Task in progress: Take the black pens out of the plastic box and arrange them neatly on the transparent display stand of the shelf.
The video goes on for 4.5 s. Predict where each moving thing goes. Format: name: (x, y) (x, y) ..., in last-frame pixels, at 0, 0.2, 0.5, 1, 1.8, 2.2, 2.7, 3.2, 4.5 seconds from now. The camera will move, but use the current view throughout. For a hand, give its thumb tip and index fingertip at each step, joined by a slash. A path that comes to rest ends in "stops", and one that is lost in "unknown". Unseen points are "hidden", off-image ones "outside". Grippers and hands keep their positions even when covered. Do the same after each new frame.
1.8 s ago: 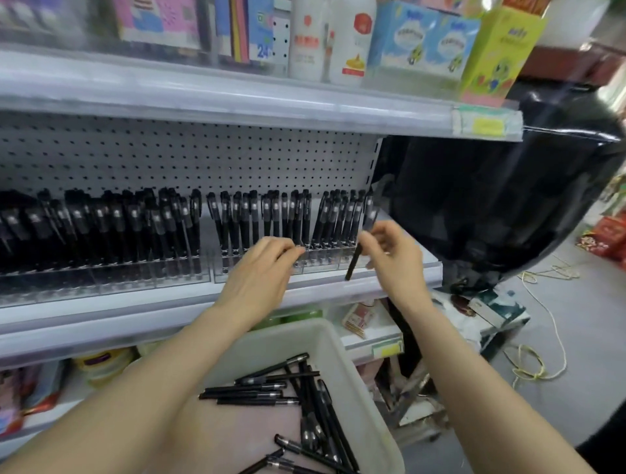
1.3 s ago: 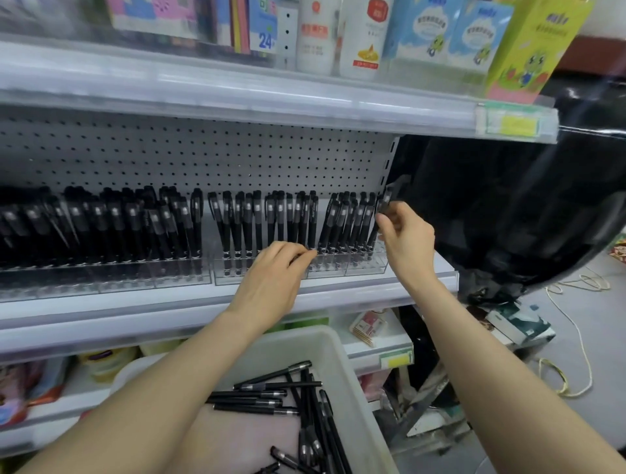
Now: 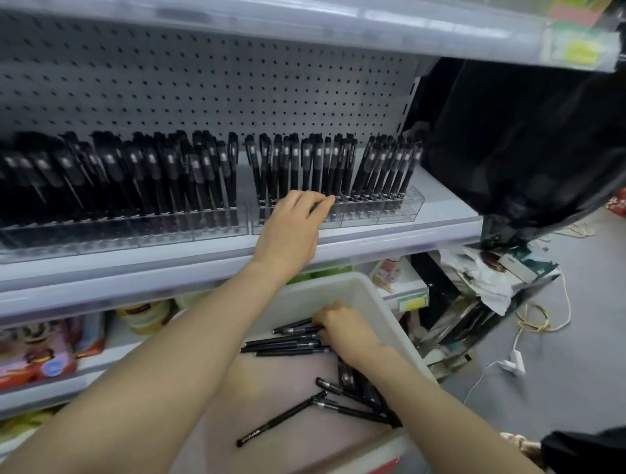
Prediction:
black capped pen: (319, 329) (318, 312) (375, 245) (443, 158) (420, 176) (416, 174) (416, 174) (416, 174) hidden
black capped pen: (295, 324) (295, 324) (295, 324) (295, 324) (295, 324) (295, 324) (319, 323) (297, 307) (272, 168)
left hand: (306, 226)/(325, 195) (304, 227)/(323, 197) (322, 226)/(341, 196) (340, 222)/(355, 197) (328, 226)/(342, 195) (268, 235)/(277, 203) (246, 236)/(252, 204) (281, 292)/(290, 278) (245, 228)/(252, 206)
right hand: (325, 328)/(317, 322) (325, 317)/(321, 312) (374, 250)/(371, 234) (447, 152)/(443, 156) (416, 181)/(419, 193) (360, 231)/(364, 220) (319, 331)/(306, 321) (305, 311)/(300, 306) (266, 161)/(274, 159)

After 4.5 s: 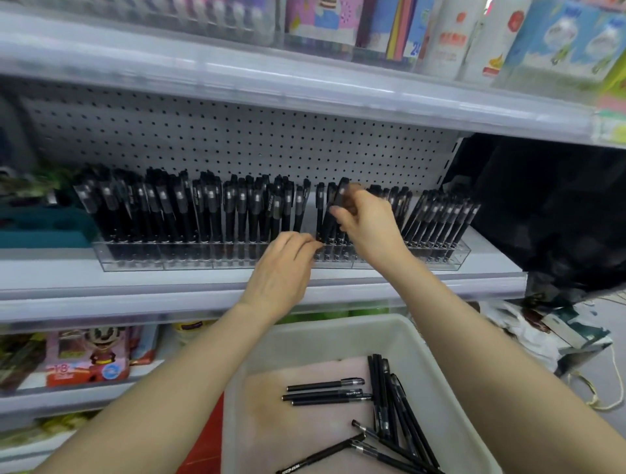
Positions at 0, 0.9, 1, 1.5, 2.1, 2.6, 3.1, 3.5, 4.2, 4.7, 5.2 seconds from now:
black capped pen: (326, 384) (326, 384) (323, 384) (344, 333) (362, 209) (350, 202) (341, 220) (341, 220) hidden hidden hidden
black capped pen: (322, 395) (322, 395) (322, 395) (322, 395) (322, 395) (322, 395) (322, 395) (322, 397) (341, 328) (376, 253) (361, 202)
left hand: (304, 261)/(313, 242) (297, 265)/(311, 240) (297, 266)/(311, 240) (294, 269)/(314, 242) (297, 270)/(315, 242) (298, 269)/(315, 241) (298, 269)/(316, 240) (296, 269)/(314, 241) (336, 336)/(336, 325) (336, 273)/(340, 250) (314, 261)/(326, 240)
right hand: (333, 205)/(339, 203) (336, 372)/(335, 361) (350, 379)/(342, 371) (348, 317)/(345, 313) (372, 185)/(368, 189) (359, 181)/(360, 180) (343, 240)/(344, 242) (333, 388)/(327, 390) (351, 334)/(350, 330) (385, 249)/(381, 259) (361, 202)/(362, 209)

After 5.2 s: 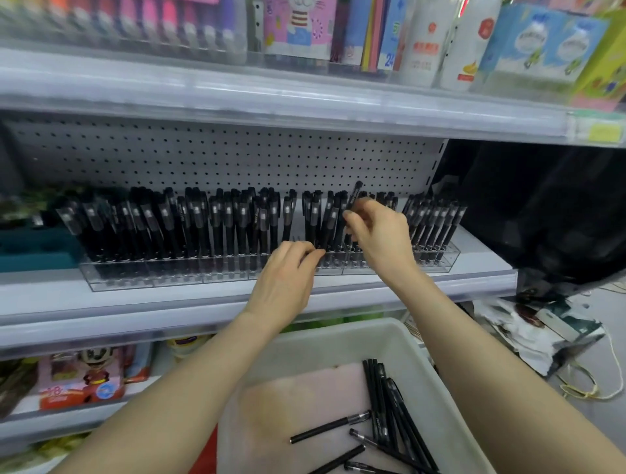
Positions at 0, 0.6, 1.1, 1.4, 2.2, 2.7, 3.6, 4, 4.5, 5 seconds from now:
black capped pen: (347, 210) (340, 222) hidden hidden hidden hidden hidden hidden hidden hidden
black capped pen: (331, 426) (331, 426) (331, 427) (329, 377) (380, 222) (362, 208) (352, 224) (352, 225) hidden hidden
black capped pen: (337, 460) (337, 460) (337, 460) (337, 460) (337, 460) (337, 460) (337, 460) (337, 460) outside (339, 403)
left hand: (305, 270)/(315, 249) (304, 269)/(316, 250) (298, 272)/(316, 251) (318, 312)/(334, 298) (320, 270)/(322, 248) (316, 270)/(321, 249) (310, 272)/(321, 249) stops
right hand: (347, 210)/(349, 217) (347, 245)/(347, 242) (353, 419)/(342, 415) (350, 375)/(344, 370) (387, 211)/(384, 220) (366, 195)/(366, 203) (349, 224)/(350, 233) (356, 292)/(355, 293) outside/(336, 445) (363, 395)/(357, 380)

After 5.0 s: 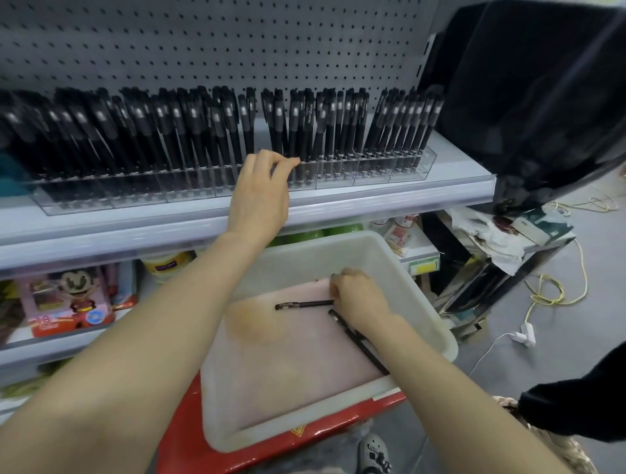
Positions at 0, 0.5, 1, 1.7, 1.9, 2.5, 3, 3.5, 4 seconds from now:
black capped pen: (315, 304) (311, 281) (332, 161) (327, 129) (327, 128) (328, 135) hidden hidden hidden
black capped pen: hidden hidden (343, 292) (343, 292) (343, 292) (342, 294) (330, 239) (351, 170) (347, 115)
left hand: (274, 184)/(287, 158) (274, 183)/(288, 157) (275, 178)/(288, 156) (286, 179)/(300, 155) (285, 180)/(300, 155) (284, 181)/(300, 155) (320, 225)/(332, 209) (329, 200)/(323, 197) (295, 179)/(299, 156)
right hand: (341, 301)/(335, 289) (319, 284)/(314, 282) (334, 165)/(336, 172) (325, 135)/(328, 138) (324, 138)/(329, 140) (329, 280)/(337, 276) (335, 243)/(333, 246) (349, 172)/(353, 174) (345, 117)/(348, 125)

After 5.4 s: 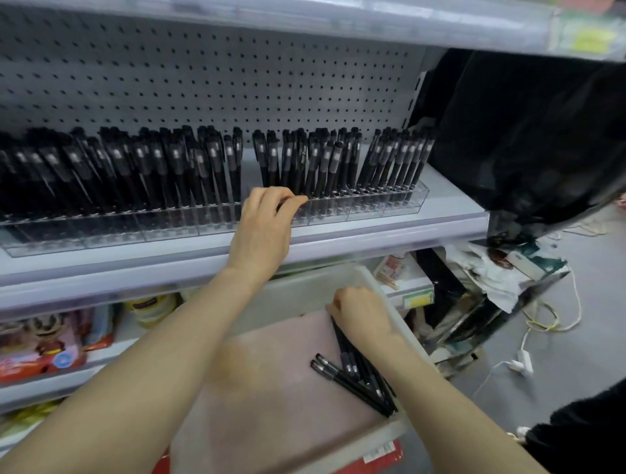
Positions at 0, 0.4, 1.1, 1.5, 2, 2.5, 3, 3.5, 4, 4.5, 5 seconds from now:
black capped pen: (341, 342) (330, 333) (340, 229) (380, 148) (344, 167) (342, 167) hidden hidden hidden hidden hidden
black capped pen: hidden hidden hidden hidden hidden hidden hidden (344, 348) (375, 207) (368, 153) (352, 172)
black capped pen: hidden hidden (349, 343) (349, 343) (349, 343) (349, 343) (347, 344) (334, 350) stops
left hand: (278, 215)/(296, 195) (276, 218)/(296, 194) (316, 252)/(310, 252) (306, 217)/(307, 195) (294, 215)/(305, 195) (290, 217)/(305, 194) (288, 220)/(305, 195) (286, 222)/(304, 196) (308, 219)/(325, 192) stops
right hand: (331, 301)/(341, 306) (330, 326)/(332, 324) (339, 229)/(349, 225) (377, 149)/(375, 157) (339, 168)/(341, 176) (348, 192)/(348, 192) (358, 313)/(349, 309) (337, 331)/(341, 327) (372, 198)/(370, 187) (367, 146)/(368, 153) (350, 175)/(353, 176)

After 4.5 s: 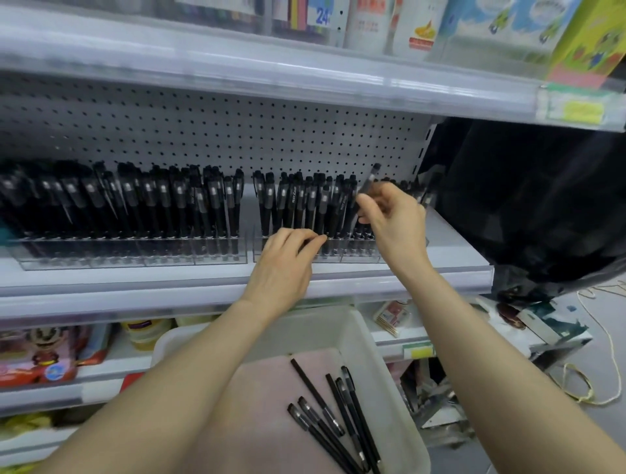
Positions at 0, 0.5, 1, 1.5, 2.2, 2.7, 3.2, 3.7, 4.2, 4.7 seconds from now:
black capped pen: (360, 200) (346, 216) (349, 212) (349, 212) (349, 212) hidden hidden hidden hidden hidden
black capped pen: (317, 397) (317, 397) (317, 397) (325, 357) (358, 252) (363, 207) (358, 215) hidden hidden hidden
black capped pen: (346, 420) (346, 420) (346, 420) (346, 420) (346, 420) (346, 420) (346, 420) (346, 420) (335, 403) (341, 284)
left hand: (302, 260)/(317, 235) (302, 260)/(317, 234) (299, 262)/(316, 236) (303, 301)/(327, 285) (332, 272)/(329, 260) (301, 253)/(310, 233) (297, 252)/(310, 234) (294, 253)/(310, 234) (292, 256)/(310, 234) (325, 298)/(327, 288)
right hand: (360, 193)/(362, 200) (344, 219)/(348, 220) (313, 351)/(315, 348) (320, 352)/(321, 350) (353, 257)/(356, 263) (359, 211)/(369, 224) (352, 229)/(358, 232) (337, 354)/(341, 353) (325, 364)/(327, 361) (364, 262)/(367, 256)

